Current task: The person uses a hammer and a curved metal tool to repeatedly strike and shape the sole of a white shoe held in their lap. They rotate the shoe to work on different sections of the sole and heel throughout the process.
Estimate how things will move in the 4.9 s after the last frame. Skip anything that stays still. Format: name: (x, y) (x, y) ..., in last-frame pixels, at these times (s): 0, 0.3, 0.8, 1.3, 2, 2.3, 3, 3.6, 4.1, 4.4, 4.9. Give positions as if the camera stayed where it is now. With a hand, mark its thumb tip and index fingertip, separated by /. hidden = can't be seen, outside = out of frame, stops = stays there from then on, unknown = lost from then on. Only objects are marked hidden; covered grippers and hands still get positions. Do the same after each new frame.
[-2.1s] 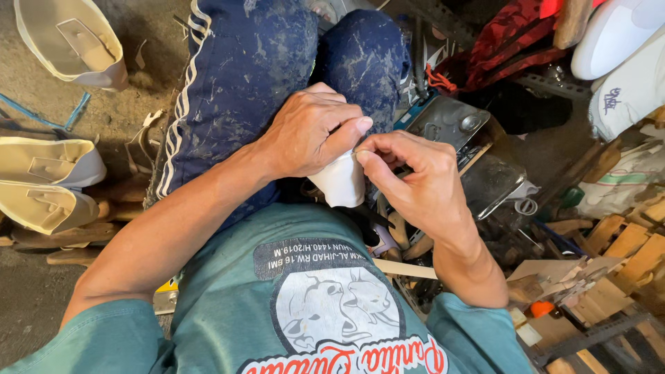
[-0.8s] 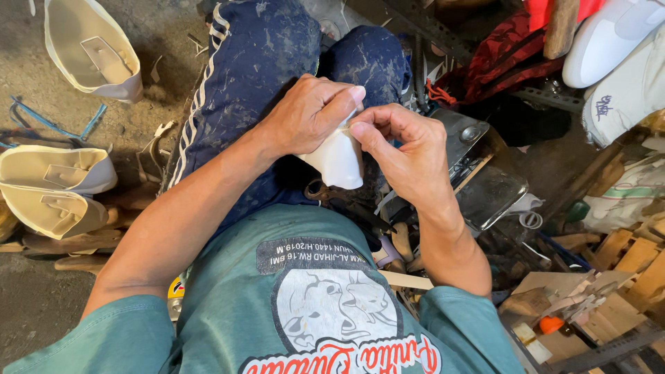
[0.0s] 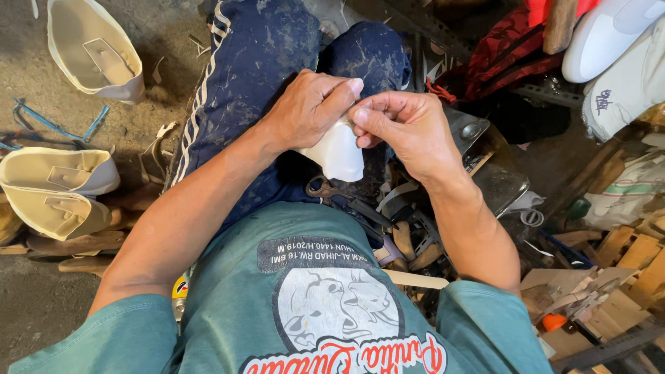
white shoe: (335, 145) (334, 141) (336, 135) (339, 138) (333, 137) (336, 140) (335, 140) (335, 157) (335, 219) (350, 188) (334, 135)
wooden-handled hammer: (560, 25) (560, 25) (565, 70) (435, 135) (440, 148) (417, 144) (416, 147) (568, 72) (558, 71) stops
curved metal pincers: (343, 199) (343, 199) (343, 199) (343, 199) (343, 199) (343, 199) (343, 199) (343, 199) (343, 199) (360, 232) (367, 244)
left hand: (356, 82)/(335, 117) (355, 78)/(353, 124) (359, 71)/(355, 119) (356, 75)/(325, 103) (353, 72)/(351, 118) (359, 74)/(327, 105) (356, 74)/(324, 105) (334, 203)/(341, 92) (341, 250)/(351, 185) (335, 208)/(360, 151) (377, 88)/(365, 82)
right hand: (355, 113)/(354, 112) (496, 23)/(500, 5) (514, 86)/(564, 60) (408, 154)/(419, 129) (414, 164)/(420, 141) (390, 162)/(400, 133) (389, 163)/(415, 138) (527, 80)/(562, 62) (447, 127)/(443, 115) (362, 216)/(363, 199) (351, 226)/(341, 196)

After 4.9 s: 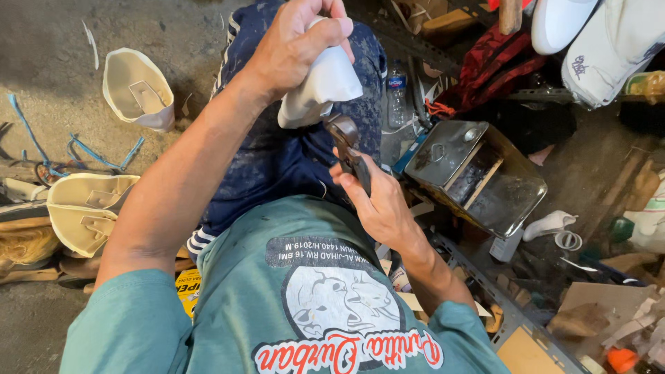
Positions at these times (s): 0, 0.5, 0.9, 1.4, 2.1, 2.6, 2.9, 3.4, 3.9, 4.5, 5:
white shoe: (320, 79) (334, 87) (322, 78) (312, 72) (309, 76) (321, 64) (322, 109) (316, 102) (325, 91) (355, 84) (366, 87)
curved metal pincers: (350, 151) (361, 140) (349, 118) (336, 104) (337, 135) (388, 147) (375, 104) (376, 66) (400, 89) (391, 126) (398, 106)
left hand: (348, 28)/(340, 29) (354, 42)/(349, 72) (337, 29)/(336, 55) (328, 15)/(330, 47) (329, 93)/(289, 32) (335, 75)/(310, 18) (339, 62)/(339, 40) (325, 75)/(330, 34) (339, 99)/(335, 34) (340, 96)/(347, 54) (345, 125)/(370, 66)
right hand: (346, 175)/(337, 153) (359, 177)/(351, 147) (348, 152)/(339, 139) (336, 130)/(327, 119) (336, 154)/(340, 169) (387, 169)/(389, 144) (372, 142)/(391, 102) (376, 120)/(400, 87) (409, 128)/(414, 103) (388, 154)/(380, 170) (413, 133)/(386, 132)

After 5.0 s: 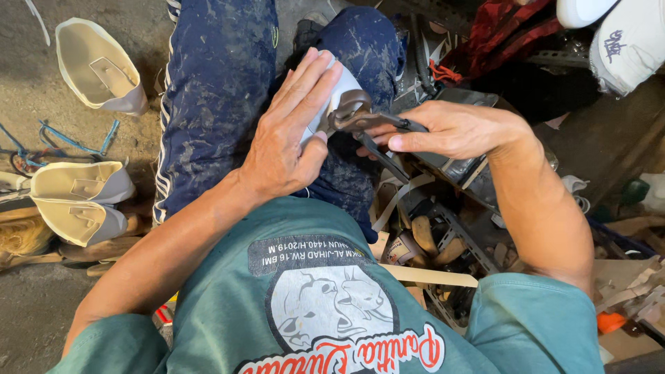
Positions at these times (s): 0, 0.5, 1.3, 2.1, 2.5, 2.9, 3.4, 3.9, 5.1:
white shoe: (335, 96) (329, 101) (324, 120) (313, 113) (309, 113) (313, 103) (308, 106) (308, 105) (296, 95)
curved metal pincers: (370, 127) (378, 138) (371, 157) (353, 146) (351, 155) (350, 156) (337, 155) (334, 151) (314, 200)
left hand: (312, 140)/(337, 72) (323, 139)/(336, 74) (321, 65)/(336, 77) (300, 59)/(320, 72) (295, 61)/(317, 73) (315, 117)/(318, 78) (298, 102)/(317, 75) (302, 104)/(321, 77) (314, 103)/(280, 47)
right hand: (394, 147)/(366, 137) (394, 159)/(397, 170) (375, 175)/(360, 162) (357, 171)/(359, 185) (356, 174)/(351, 161) (354, 174)/(354, 159) (342, 176)/(346, 180) (340, 173)/(344, 185) unknown

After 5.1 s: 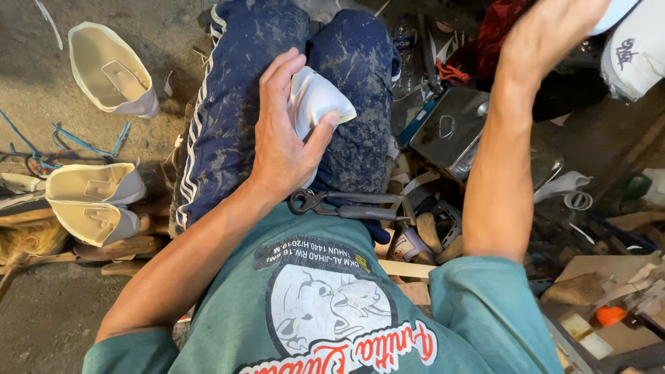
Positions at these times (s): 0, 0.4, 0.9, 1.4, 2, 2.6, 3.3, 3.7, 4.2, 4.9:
white shoe: (316, 106) (315, 105) (309, 111) (307, 130) (304, 127) (320, 95) (315, 105) (313, 104) (205, 127) outside
wooden-handled hammer: hidden (458, 72) (405, 81) (403, 122) (388, 130) (454, 128) (443, 145) (433, 138) hidden hidden
curved metal pincers: (343, 205) (343, 205) (343, 205) (343, 205) (343, 205) (343, 205) hidden hidden hidden (271, 54)
left hand: (333, 114)/(301, 61) (332, 116)/(298, 57) (330, 113)/(291, 51) (326, 98)/(294, 36) (325, 95)/(284, 29) (352, 123)/(319, 37) (328, 128)/(320, 69) (325, 124)/(316, 66) (186, 142)/(205, 68) outside

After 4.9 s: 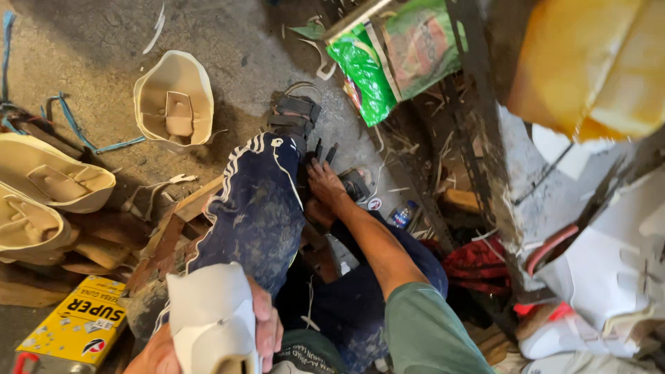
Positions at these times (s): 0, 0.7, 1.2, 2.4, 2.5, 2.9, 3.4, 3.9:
white shoe: (213, 322) (253, 257) (320, 221) (411, 311) (413, 314) (411, 311) (415, 310) (422, 316)
curved metal pincers: (320, 158) (373, 185) (443, 220) (412, 372) outside (389, 331) (418, 321) (428, 336)
left hand: (231, 256)/(291, 221) (285, 183)/(313, 161) (325, 219)/(321, 188) (393, 311)/(408, 290) (397, 315)/(413, 293) (394, 322)/(424, 291) (386, 324)/(427, 300) (401, 329)/(426, 301)
right hand: (313, 183)/(310, 178) (311, 150)/(313, 148) (437, 237)/(441, 215) outside outside (397, 370)/(385, 348) (437, 369)/(414, 339) outside/(449, 348)

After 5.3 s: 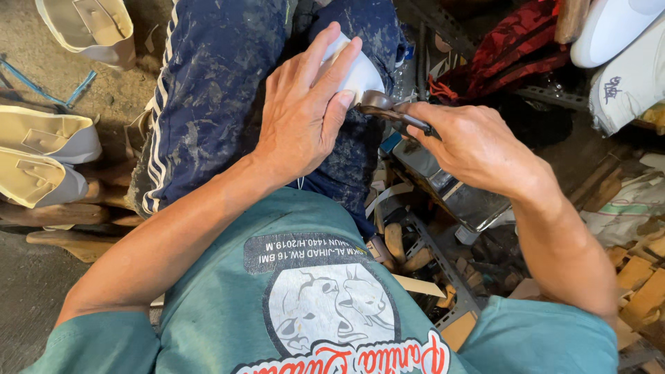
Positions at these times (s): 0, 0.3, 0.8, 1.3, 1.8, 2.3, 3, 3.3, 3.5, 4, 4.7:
white shoe: (353, 75) (356, 77) (342, 78) (346, 74) (344, 82) (343, 76) (346, 77) (346, 72) (342, 68) (347, 85) (338, 86)
curved metal pincers: (393, 114) (390, 117) (378, 124) (383, 115) (380, 129) (376, 123) (366, 131) (368, 125) (374, 114) (371, 138) (352, 160)
left hand: (345, 95)/(355, 49) (349, 97)/(359, 52) (344, 95)/(352, 49) (346, 95)/(353, 52) (347, 103)/(358, 62) (346, 95)/(353, 55) (348, 91)/(355, 53) (341, 83)/(351, 49) (341, 81)/(351, 47) (348, 102)/(356, 62) (348, 105)/(350, 64)
right hand: (412, 135)/(408, 122) (416, 136)/(411, 105) (397, 149)/(396, 121) (394, 131)/(396, 112) (405, 153)/(400, 120) (389, 142)/(397, 134) (375, 149)/(380, 135) (376, 144)/(368, 134) (383, 129)/(370, 130) (378, 158)/(371, 155) (344, 197)/(348, 157)

